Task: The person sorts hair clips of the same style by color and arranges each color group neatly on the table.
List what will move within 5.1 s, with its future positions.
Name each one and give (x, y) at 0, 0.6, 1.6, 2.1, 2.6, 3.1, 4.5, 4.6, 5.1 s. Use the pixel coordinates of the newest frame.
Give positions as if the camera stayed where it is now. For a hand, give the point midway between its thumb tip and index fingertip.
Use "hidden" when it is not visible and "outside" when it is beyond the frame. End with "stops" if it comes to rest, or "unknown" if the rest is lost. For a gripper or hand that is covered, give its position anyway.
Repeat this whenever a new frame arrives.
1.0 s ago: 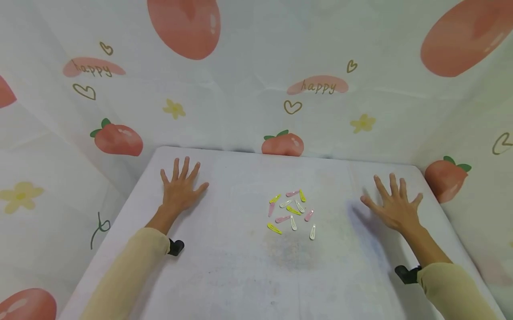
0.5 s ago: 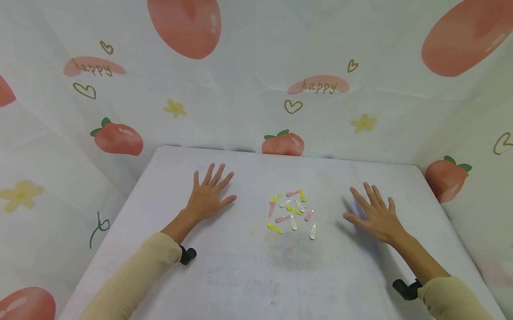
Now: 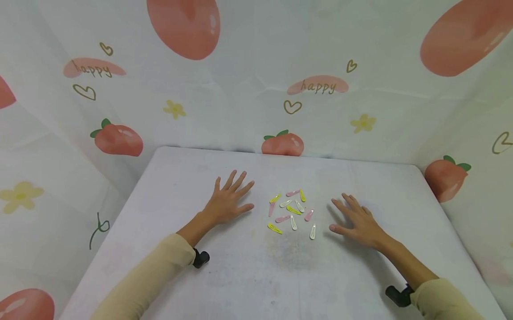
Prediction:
white hair clip: (285, 204) (285, 204) (285, 204) (287, 203) (287, 202) (288, 202) (228, 199) stops
white hair clip: (313, 232) (313, 232) (313, 232) (313, 231) (313, 230) (313, 230) (313, 231) (313, 231) (294, 217)
right hand: (331, 215) (317, 232) (311, 234) (310, 234) (311, 233) (310, 233) (310, 233) (310, 233) (292, 219)

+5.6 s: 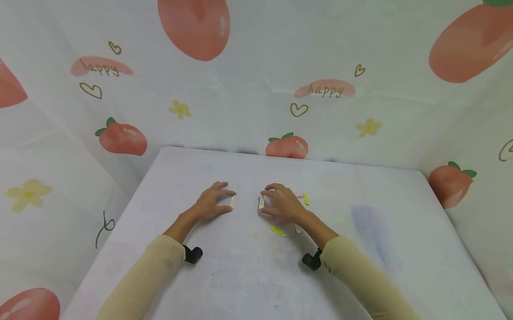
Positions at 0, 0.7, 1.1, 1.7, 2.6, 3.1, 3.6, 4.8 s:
white hair clip: (261, 202) (243, 201) stops
white hair clip: (304, 208) (304, 208) (304, 208) (304, 209) (304, 209) (295, 205) (267, 201) (250, 202)
right hand: (258, 203) (238, 202) (237, 203) (289, 207) (301, 211) (293, 206) (264, 203) (269, 209)

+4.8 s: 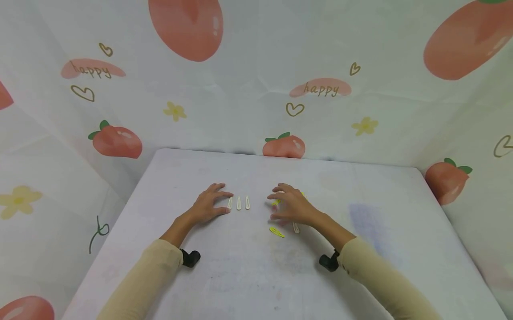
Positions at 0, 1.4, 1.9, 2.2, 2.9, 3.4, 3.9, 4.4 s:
white hair clip: (296, 228) (285, 213) (262, 204) (254, 204) stops
right hand: (267, 210) (281, 216) (259, 205) (250, 206) (251, 205) (282, 204) (315, 222) (309, 221)

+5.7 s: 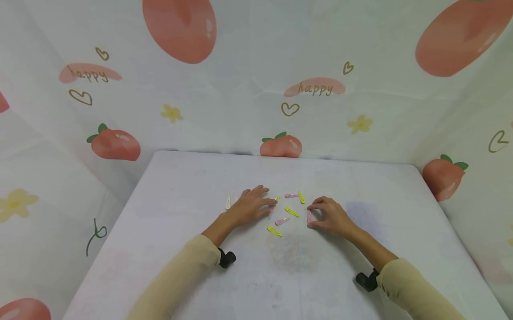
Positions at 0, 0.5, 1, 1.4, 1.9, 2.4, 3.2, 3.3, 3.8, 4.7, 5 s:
pink hair clip: (270, 212) (274, 211) (274, 210) (274, 212) (241, 215) (226, 221) stops
pink hair clip: (309, 217) (309, 217) (310, 217) (310, 217) (309, 218) (309, 218) (259, 218) (252, 220) (237, 222) stops
left hand: (270, 209) (265, 216) (272, 211) (274, 212) (240, 217) (224, 223) unknown
right hand: (306, 219) (306, 219) (306, 219) (306, 219) (306, 220) (306, 219) (255, 219) (248, 220) (231, 222) (272, 226) (287, 231)

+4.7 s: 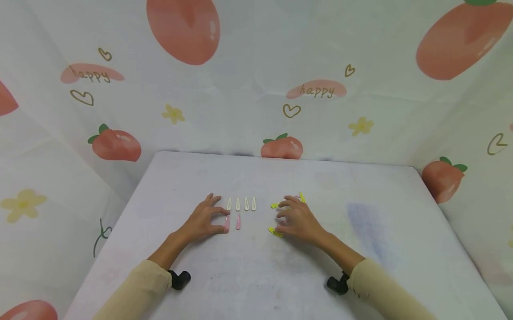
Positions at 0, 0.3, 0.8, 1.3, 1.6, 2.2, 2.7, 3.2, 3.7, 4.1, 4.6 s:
pink hair clip: (283, 223) (283, 223) (283, 223) (282, 222) (281, 222) (268, 221) (248, 222) stops
right hand: (273, 227) (289, 232) (285, 227) (281, 225) (279, 226) (265, 221) (244, 224) (243, 223) (283, 209) (295, 206) (290, 200)

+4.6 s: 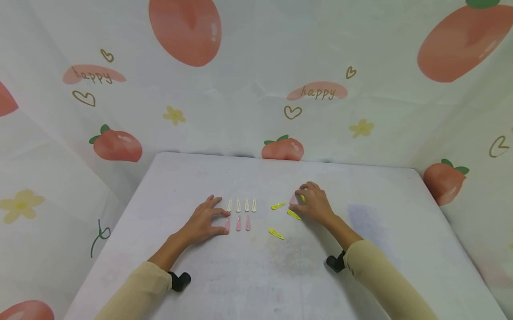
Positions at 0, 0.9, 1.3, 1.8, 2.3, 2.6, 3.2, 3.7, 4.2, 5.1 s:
pink hair clip: (293, 200) (266, 217) (259, 224) (259, 224) (259, 224) (259, 224) (259, 224) (259, 224) (259, 224) hidden
right hand: (291, 202) (262, 217) (254, 225) (273, 208) (299, 202) stops

